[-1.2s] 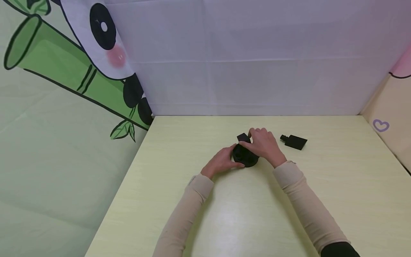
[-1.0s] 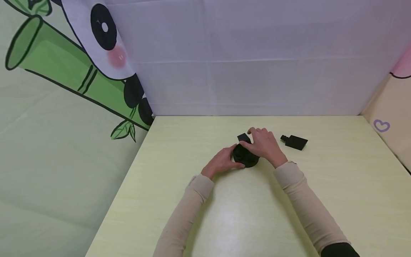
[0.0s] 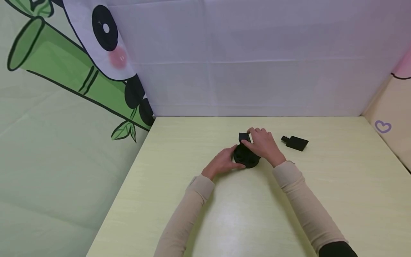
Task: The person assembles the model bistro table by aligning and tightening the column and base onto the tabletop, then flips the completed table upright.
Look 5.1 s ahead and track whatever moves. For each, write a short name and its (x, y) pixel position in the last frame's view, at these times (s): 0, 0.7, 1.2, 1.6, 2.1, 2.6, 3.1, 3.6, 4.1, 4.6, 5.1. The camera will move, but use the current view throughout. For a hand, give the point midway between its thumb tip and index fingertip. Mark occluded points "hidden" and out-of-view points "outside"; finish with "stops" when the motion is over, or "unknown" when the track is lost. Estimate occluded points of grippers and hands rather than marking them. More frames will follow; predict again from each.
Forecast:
right hand: (240, 137) (240, 137) (241, 137) (242, 138) (241, 134) (242, 134) (242, 134) (247, 131) (285, 135) (295, 146) (289, 143)

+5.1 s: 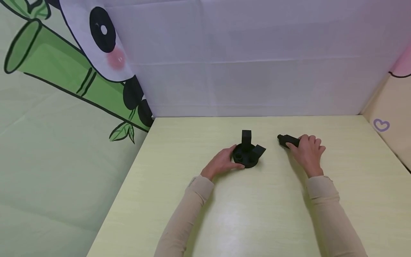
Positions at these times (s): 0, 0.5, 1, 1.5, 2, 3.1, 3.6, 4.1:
black model table leg: (290, 141) (259, 135) (248, 145) (242, 144) (242, 145) (243, 147) (243, 148) (240, 152)
right hand: (287, 143) (256, 134) (240, 147) (233, 146) (233, 142) (237, 147) (238, 148) (238, 152)

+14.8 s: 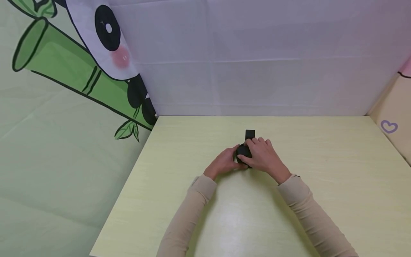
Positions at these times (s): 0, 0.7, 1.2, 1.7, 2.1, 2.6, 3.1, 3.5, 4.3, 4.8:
right hand: (237, 151) (236, 151) (237, 152) (235, 152) (233, 150) (232, 149) (235, 147) (266, 140) (254, 165) (253, 163)

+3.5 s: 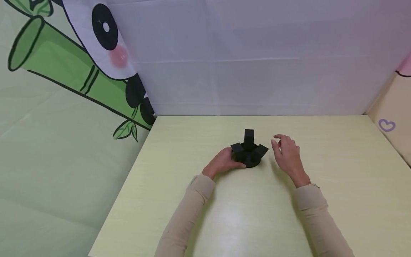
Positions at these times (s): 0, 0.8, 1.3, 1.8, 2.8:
round black model tabletop: (248, 156) (248, 156) (250, 156) (251, 152) (255, 147)
black model table leg: (249, 138) (249, 138) (251, 138) (252, 147) (255, 168)
black model table leg: (238, 151) (239, 151) (240, 149) (243, 134) hidden
left hand: (238, 159) (237, 159) (237, 156) (235, 150) (238, 145)
right hand: (265, 139) (253, 164) (252, 162) (260, 152) (258, 147)

